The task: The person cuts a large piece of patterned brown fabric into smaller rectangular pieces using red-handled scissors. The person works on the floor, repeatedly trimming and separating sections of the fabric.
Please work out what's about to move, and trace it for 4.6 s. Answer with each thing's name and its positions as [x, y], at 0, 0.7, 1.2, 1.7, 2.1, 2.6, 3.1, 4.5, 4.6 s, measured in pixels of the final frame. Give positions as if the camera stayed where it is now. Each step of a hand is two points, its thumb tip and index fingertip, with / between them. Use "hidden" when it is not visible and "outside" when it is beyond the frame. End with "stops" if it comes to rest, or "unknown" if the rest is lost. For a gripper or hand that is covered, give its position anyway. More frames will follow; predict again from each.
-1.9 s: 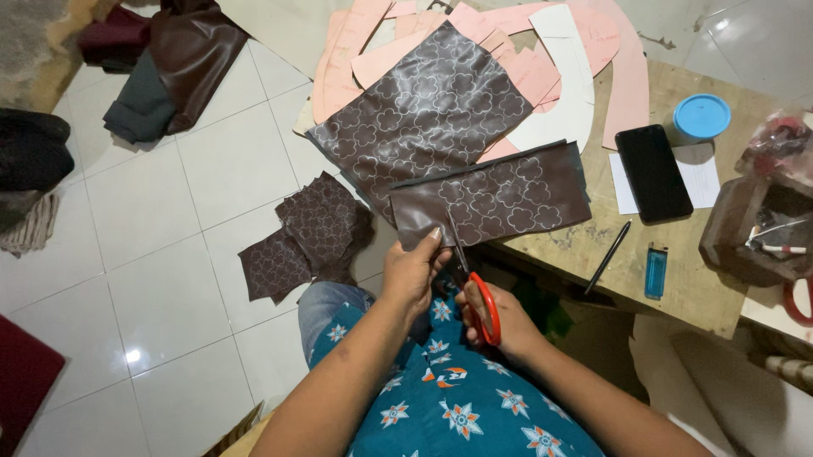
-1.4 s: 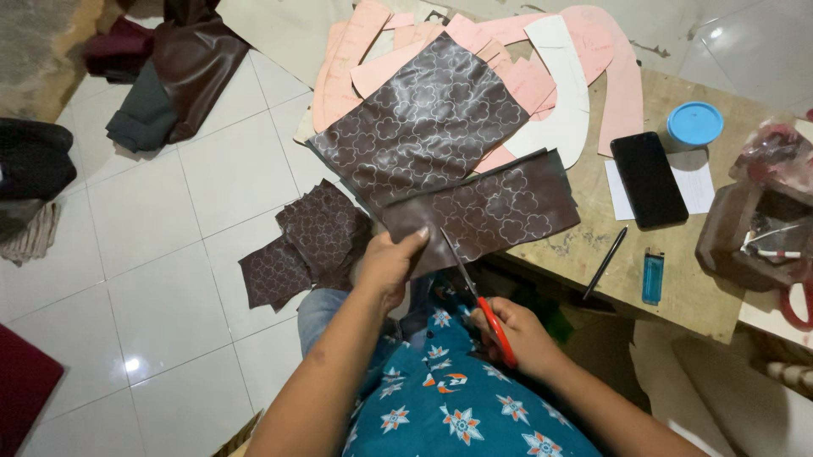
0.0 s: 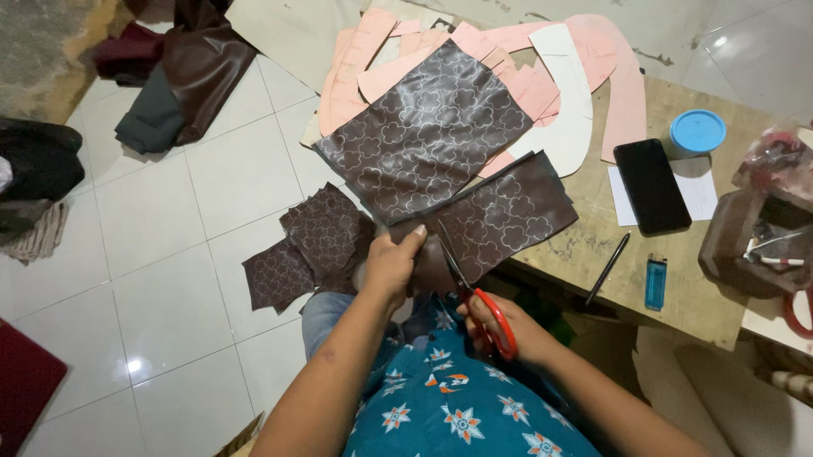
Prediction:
red-handled scissors: [473, 294] [461, 253] [500, 288] [492, 288] [506, 282] [507, 309] [497, 304] [491, 300] [488, 298]
wide folded patterned brown fabric strip: [493, 220] [491, 202] [499, 205] [499, 205] [499, 205] [484, 194] [498, 199] [508, 209] [507, 209]
small plain brown fabric rectangle: [429, 264] [418, 241] [441, 191] [448, 193] [404, 122] stops
left hand: [421, 228]/[421, 235] [399, 212]/[406, 216] [385, 185]/[365, 186] [427, 202]/[415, 198] [412, 210]/[408, 224] [446, 235]/[423, 197] [449, 241]/[444, 193] [458, 240]/[445, 199] [459, 240]/[444, 198]
right hand: [474, 299]/[463, 314] [460, 260]/[456, 282] [507, 291]/[486, 307] [492, 293]/[480, 307] [504, 285]/[488, 294] [509, 329]/[497, 320] [503, 309]/[481, 322] [495, 299]/[478, 318] [495, 296]/[475, 315]

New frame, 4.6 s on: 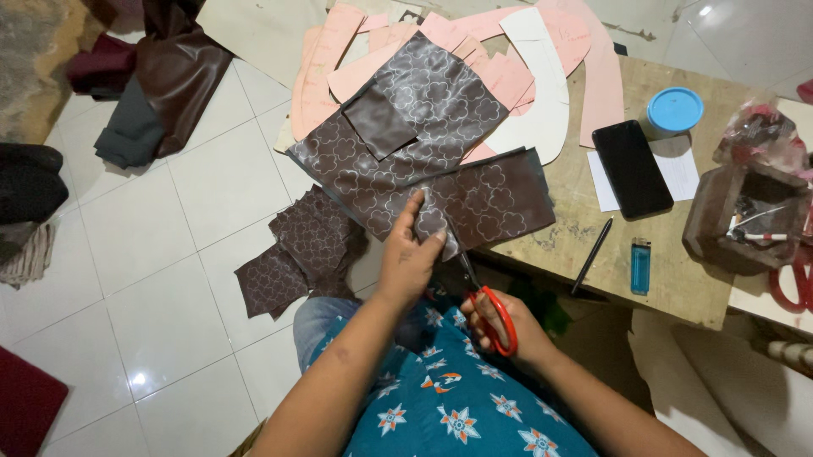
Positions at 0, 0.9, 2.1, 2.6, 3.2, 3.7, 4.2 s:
red-handled scissors: [478, 292] [478, 274] [484, 265] [475, 239] [551, 197] [521, 296] [531, 297]
wide folded patterned brown fabric strip: [485, 203] [496, 210] [505, 213] [507, 185] stops
narrow patterned brown fabric strip: hidden hidden [450, 241] [448, 227] [484, 225] [491, 170] [542, 205]
left hand: [444, 236]/[427, 194] [451, 239]/[432, 195] [453, 243]/[437, 201] [451, 236]/[428, 188] [470, 254]/[470, 232] [469, 206]/[467, 191] [505, 225]/[505, 216]
right hand: [484, 290]/[466, 309] [488, 276]/[467, 301] [487, 266]/[475, 287] [474, 243]/[470, 266] [509, 220]/[509, 200] [508, 306]/[499, 281] [525, 318]/[501, 289]

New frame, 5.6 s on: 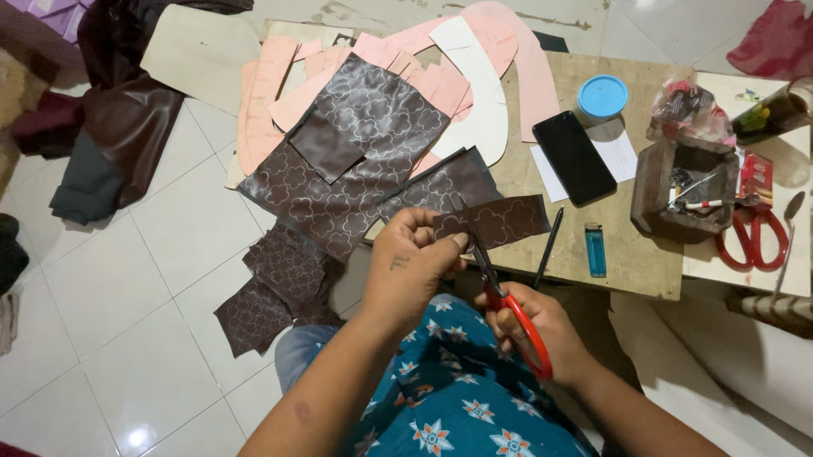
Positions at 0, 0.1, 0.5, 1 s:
narrow patterned brown fabric strip: [490, 223] [489, 224] [494, 239] [500, 243]
left hand: [460, 238]/[447, 222] [459, 237]/[446, 223] [468, 247]/[456, 236] [475, 251]/[458, 237]
right hand: [500, 307]/[481, 307] [503, 305]/[480, 307] [502, 307]/[477, 307] [517, 306]/[488, 315]

